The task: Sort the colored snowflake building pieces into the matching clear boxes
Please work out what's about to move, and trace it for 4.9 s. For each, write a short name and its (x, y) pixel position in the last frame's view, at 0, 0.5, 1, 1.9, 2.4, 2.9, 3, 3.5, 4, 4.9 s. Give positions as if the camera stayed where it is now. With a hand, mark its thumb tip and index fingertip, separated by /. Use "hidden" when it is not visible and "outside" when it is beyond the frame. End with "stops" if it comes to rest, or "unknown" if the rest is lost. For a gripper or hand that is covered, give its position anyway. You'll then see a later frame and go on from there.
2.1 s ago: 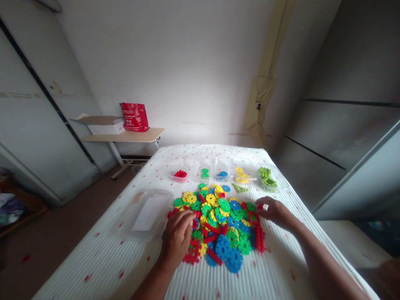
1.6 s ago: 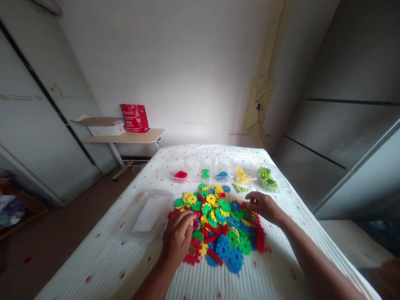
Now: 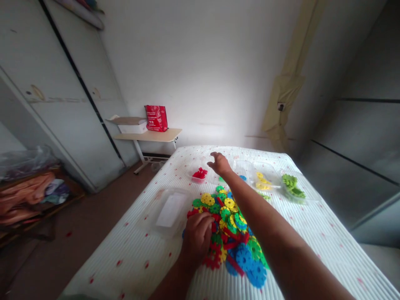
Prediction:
red building piece: hidden hidden hidden hidden hidden (235, 220) (235, 220) (205, 169) stops
left hand: (208, 224)/(215, 218) (212, 225)/(219, 220) (236, 295)/(241, 242) (226, 209)/(233, 200) (227, 219)/(234, 213) (230, 217)/(234, 223) (230, 216)/(234, 222) (203, 172)/(202, 169) (204, 172)/(207, 168) (217, 198)/(220, 197)
right hand: (209, 163)/(210, 157) (263, 204)/(262, 207) (281, 256)/(272, 233) (258, 202)/(253, 194) (276, 206)/(272, 206) (274, 207)/(270, 208) stops

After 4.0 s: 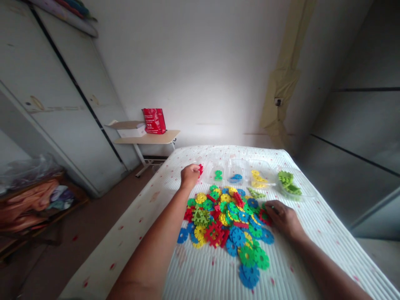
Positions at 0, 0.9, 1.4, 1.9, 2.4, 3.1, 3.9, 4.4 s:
small red block piece: (216, 208) (216, 208) (218, 207) (194, 160) (200, 168) hidden hidden hidden
red toothed piece: (264, 217) (264, 217) (264, 217) (264, 217) (264, 217) (264, 207) (269, 216) (207, 173)
left hand: (198, 173)/(201, 170) (211, 199)/(215, 198) (216, 212)/(217, 213) (199, 166)/(198, 163) (228, 193)/(238, 190) (256, 207)/(261, 202) (263, 216)/(269, 215) (206, 178)/(208, 171)
right hand: (267, 208)/(264, 208) (267, 208)/(265, 208) (267, 207)/(264, 208) (266, 208)/(264, 208) (267, 207)/(264, 208) (283, 195)/(284, 198) stops

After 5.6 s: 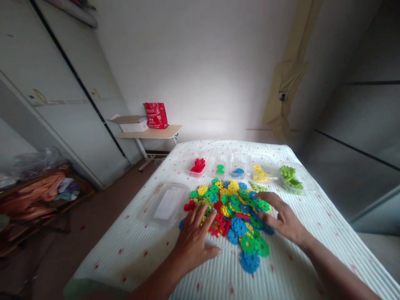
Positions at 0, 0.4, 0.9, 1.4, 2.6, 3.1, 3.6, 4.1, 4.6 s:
left hand: (215, 251)/(215, 212) (221, 229)/(224, 207) (231, 225)/(231, 211) (217, 215)/(221, 210) stops
right hand: (260, 215)/(255, 201) (244, 251)/(232, 227) (261, 201)/(258, 196) (256, 192)/(252, 193) (238, 193)/(239, 192) (238, 194)/(238, 190) (250, 194)/(248, 191) (267, 226)/(255, 214) (268, 220)/(262, 210)

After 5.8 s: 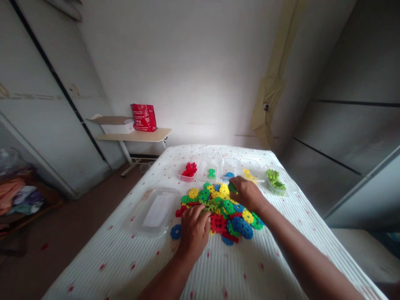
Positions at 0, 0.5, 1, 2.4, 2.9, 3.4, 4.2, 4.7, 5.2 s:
green snowflake disc: (233, 188) (209, 179) stops
yellow snowflake disc: (248, 217) (248, 217) (248, 217) (248, 217) (249, 215) (251, 207) (251, 203) (254, 171) (247, 174)
right hand: (233, 192)/(230, 186) (218, 174)/(217, 172) (220, 190)/(227, 187) (235, 188)/(234, 184) (251, 219)/(245, 211) (252, 213)/(248, 207) (250, 208)/(247, 202) (254, 174)/(252, 165) (253, 197)/(252, 200)

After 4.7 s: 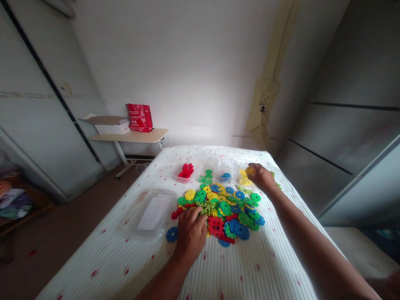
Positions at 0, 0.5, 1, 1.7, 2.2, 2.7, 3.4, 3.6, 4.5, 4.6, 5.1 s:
lime green gear piece: (209, 209) (209, 209) (209, 209) (209, 209) (212, 210) (212, 213) (205, 211) (210, 206) (291, 180) (287, 178) (273, 176)
left hand: (202, 221)/(209, 219) (202, 223)/(209, 221) (201, 221)/(209, 217) (204, 221)/(209, 208) (204, 219)/(211, 211) (201, 215)/(206, 210) (196, 214)/(200, 210) (196, 215)/(201, 211) (198, 221)/(209, 218) stops
right hand: (250, 175)/(248, 166) (249, 198)/(248, 201) (258, 200)/(256, 202) (257, 199)/(256, 202) (257, 199)/(255, 201) (255, 200)/(252, 201) (213, 217)/(206, 214) (216, 204)/(214, 208) (292, 183)/(291, 178) (291, 180)/(290, 175) (280, 174)/(276, 172)

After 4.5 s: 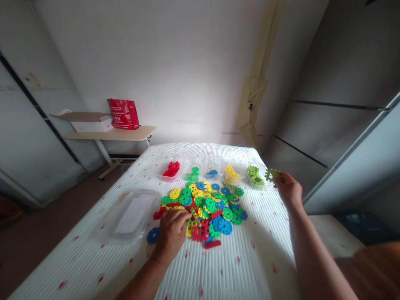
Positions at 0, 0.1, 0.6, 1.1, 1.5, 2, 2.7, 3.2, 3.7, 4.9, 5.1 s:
lime green gear piece: (272, 175) (269, 173) (257, 171) (256, 174) (252, 173) stops
lime green gear piece: (194, 221) (194, 221) (194, 221) (194, 221) (194, 221) (189, 220) (222, 185) (229, 186) (231, 187) (258, 178) (259, 176)
left hand: (181, 220)/(192, 217) (181, 220)/(192, 217) (181, 219)/(191, 217) (180, 219)/(191, 218) (172, 216)/(180, 220) (169, 216)/(177, 220) (172, 216)/(179, 220) (172, 216)/(179, 220) (180, 221)/(188, 226) (184, 223)/(190, 230) (184, 222)/(190, 229)
right hand: (273, 178)/(272, 173) (272, 175)/(271, 170) (263, 169)/(259, 168) (261, 173)/(262, 175) (223, 194)/(219, 194) (195, 221)/(193, 219) (225, 187)/(225, 189) (232, 186)/(233, 186) (231, 190)/(232, 186) (261, 172)/(262, 171) (252, 179)/(250, 180)

